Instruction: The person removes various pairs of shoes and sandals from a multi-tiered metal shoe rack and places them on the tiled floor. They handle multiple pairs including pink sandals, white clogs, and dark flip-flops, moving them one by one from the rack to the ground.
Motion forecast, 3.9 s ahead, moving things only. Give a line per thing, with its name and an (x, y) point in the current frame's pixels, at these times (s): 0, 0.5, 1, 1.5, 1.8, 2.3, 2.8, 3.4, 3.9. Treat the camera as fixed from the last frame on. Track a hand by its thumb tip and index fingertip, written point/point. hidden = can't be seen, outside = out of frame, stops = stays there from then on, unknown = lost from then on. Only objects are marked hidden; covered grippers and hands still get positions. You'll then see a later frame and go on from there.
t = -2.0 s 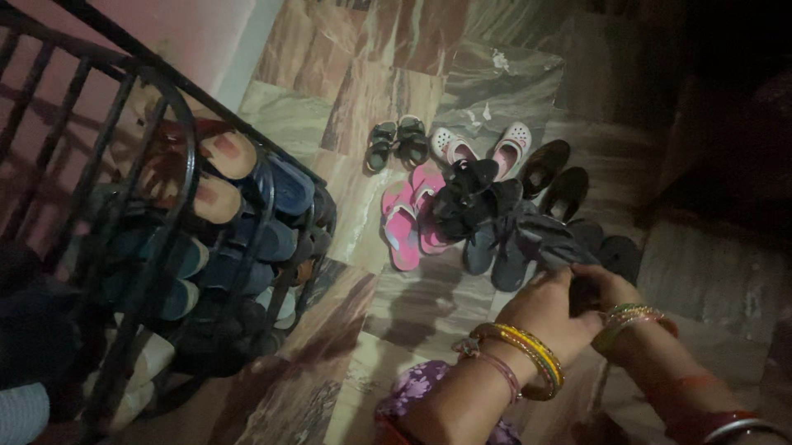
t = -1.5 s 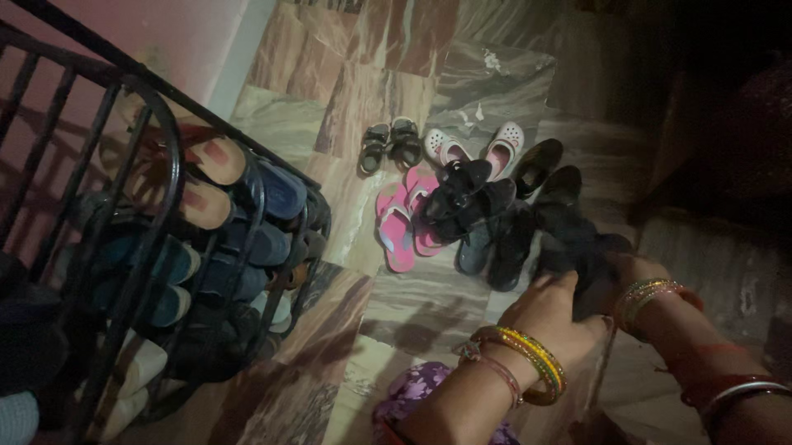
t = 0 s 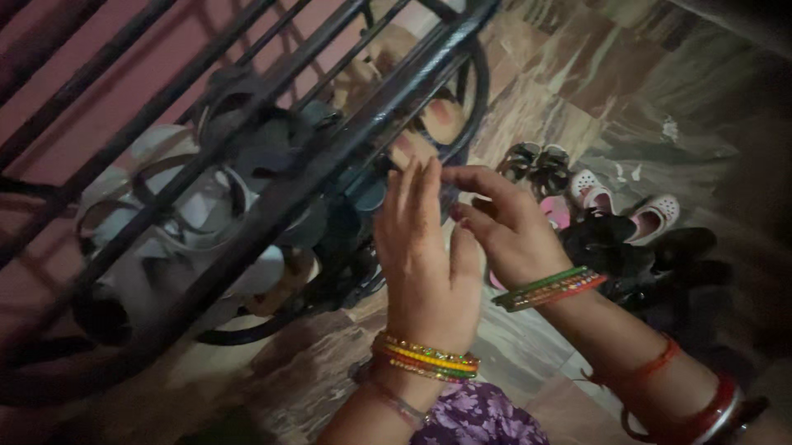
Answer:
navy strap sandal with orange trim: (266, 142) (266, 142) (276, 135) (305, 148) (372, 152) (481, 185) (645, 234) (707, 296) (729, 311)
left hand: (464, 226)/(428, 156) (365, 220)/(320, 168) (344, 220)/(295, 169) (363, 225)/(310, 176) (412, 216)/(373, 176) (506, 224)/(441, 185) (639, 289)/(574, 230) (744, 320)/(689, 300) outside/(754, 319)
right hand: (457, 211)/(441, 177) (336, 230)/(315, 186) (303, 199)/(294, 158) (348, 221)/(345, 159) (413, 223)/(412, 156) (523, 256)/(538, 186) (649, 332)/(716, 255) (721, 330)/(729, 300) (743, 315)/(758, 311)

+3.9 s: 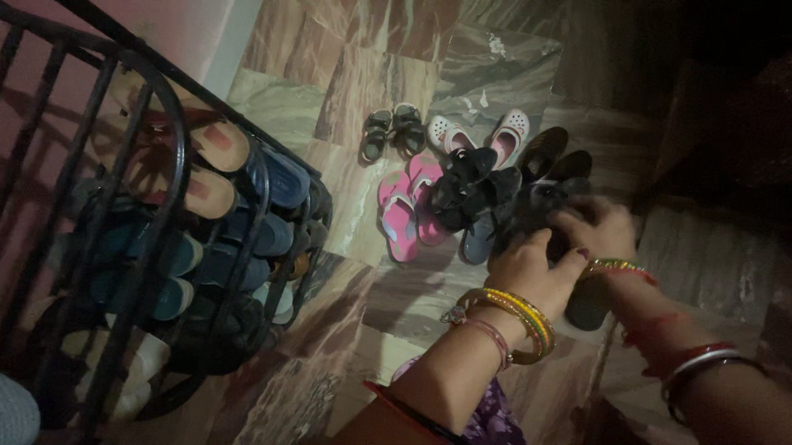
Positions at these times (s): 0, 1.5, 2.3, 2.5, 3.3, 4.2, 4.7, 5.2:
navy strap sandal with orange trim: (547, 216) hidden hidden hidden hidden hidden hidden (568, 210)
white-grey strap sandal: (15, 414) (15, 414) (15, 414) outside outside (335, 246) (541, 275) (600, 275)
left hand: (586, 253)/(545, 228) (251, 279)/(184, 236) outside outside outside (370, 333)/(343, 267) (585, 355)/(514, 293) (672, 373)/(620, 320)
right hand: (557, 216)/(574, 202) (272, 257)/(271, 220) outside outside (60, 415)/(38, 374) (401, 369)/(431, 321) (546, 310)/(569, 292) (598, 295)/(622, 290)

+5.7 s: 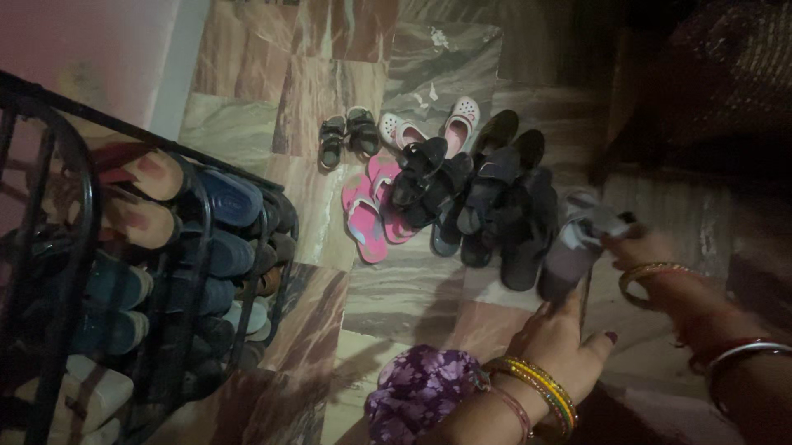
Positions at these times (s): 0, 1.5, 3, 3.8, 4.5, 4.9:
white-grey strap sandal: (574, 245) (550, 278) stops
white-grey strap sandal: outside outside outside outside outside (53, 250)
left hand: (609, 337)/(571, 290) (382, 301)/(348, 259) outside outside (77, 415)/(76, 388) (131, 351)/(107, 324)
right hand: (599, 236)/(616, 245) (389, 237)/(395, 209) outside outside (40, 350)/outside (174, 299)/(146, 259)

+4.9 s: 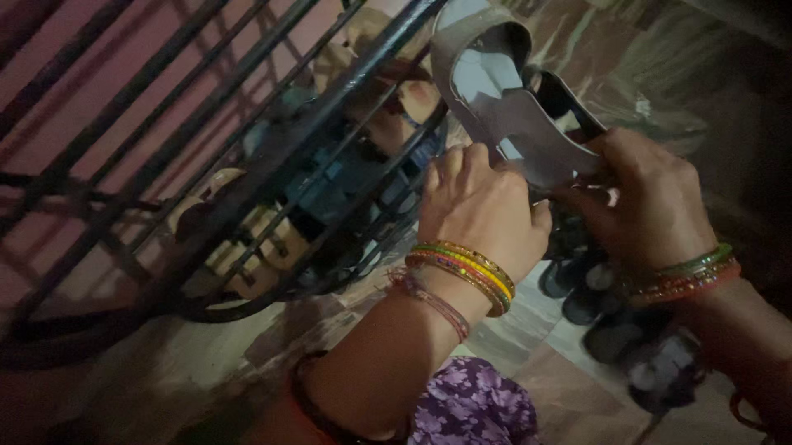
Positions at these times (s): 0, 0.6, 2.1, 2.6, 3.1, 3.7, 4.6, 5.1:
white-grey strap sandal: (514, 109) (637, 150) (680, 316) (709, 315) (687, 298) (695, 289) stops
left hand: (546, 207)/(509, 180) (664, 239)/(645, 152) (713, 319)/(703, 257) (715, 324)/(700, 263) (695, 314)/(680, 252) (612, 293)/(589, 235) (487, 269)/(456, 225) (466, 246)/(437, 202)
right hand: (564, 189)/(583, 150) (666, 227)/(710, 209) (696, 327)/(716, 329) (746, 318)/outside (742, 299)/(772, 301) (629, 257)/(647, 245) (479, 230)/(491, 201) (450, 214)/(457, 185)

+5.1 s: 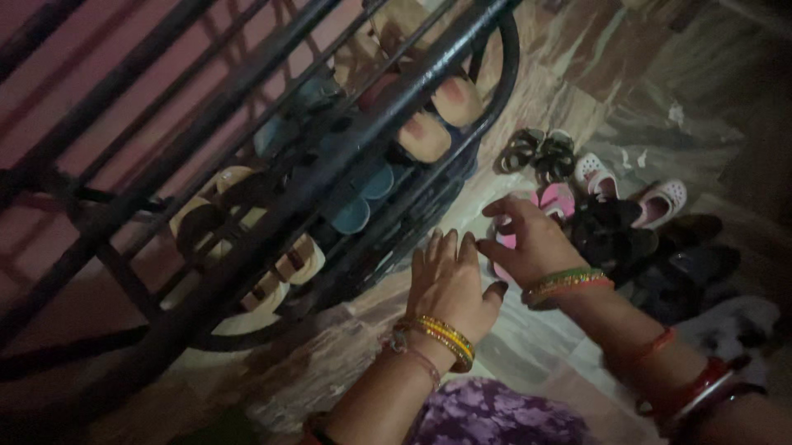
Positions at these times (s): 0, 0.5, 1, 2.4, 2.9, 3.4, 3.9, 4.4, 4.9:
tan flat sandal with red-brown straps: (436, 72) (436, 72) (436, 72) (455, 50) (448, 90) (477, 172) (561, 234) (578, 223) (574, 212)
left hand: (499, 286)/(466, 232) (479, 258)/(459, 196) (478, 237)/(460, 183) (475, 196)/(439, 139) (473, 200)/(440, 144) (481, 213)/(463, 151) (519, 239)/(511, 177) (543, 245)/(537, 192) (554, 243)/(550, 195)
right hand: (480, 246)/(488, 213) (469, 221)/(463, 187) (467, 209)/(459, 175) (479, 83)/(479, 40) (490, 97)/(491, 61) (521, 150)/(527, 115) (592, 194)/(604, 154) (589, 196)/(599, 166) (577, 193)/(591, 180)

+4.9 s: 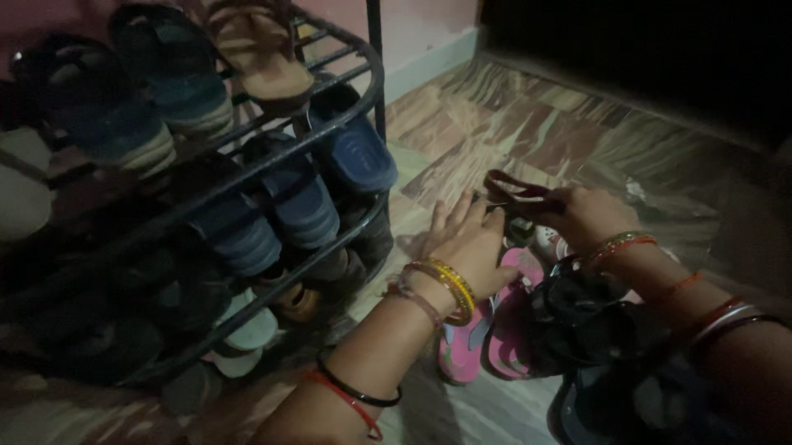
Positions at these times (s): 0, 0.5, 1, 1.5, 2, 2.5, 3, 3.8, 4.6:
tan flat sandal with red-brown straps: (522, 198) (538, 197) (500, 261) stops
tan flat sandal with red-brown straps: (260, 56) (260, 56) (260, 56) (260, 56) (260, 56) (253, 36) (256, 40) (348, 3) (476, 19)
left hand: (512, 273)/(494, 207) (523, 280)/(506, 216) (507, 252)/(488, 183) (429, 185)/(391, 91) (315, 173)/(257, 65) (318, 166)/(267, 79) (334, 170)/(267, 57) (425, 157)/outside (472, 243)/(437, 103)
right hand: (532, 215)/(547, 204) (558, 204)/(579, 187) (503, 172)/(518, 163) (424, 146)/(436, 101) (315, 136)/(299, 72) (306, 119)/(295, 73) (309, 97)/(308, 51) (433, 68)/(431, 29) (564, 48)/(563, 30)

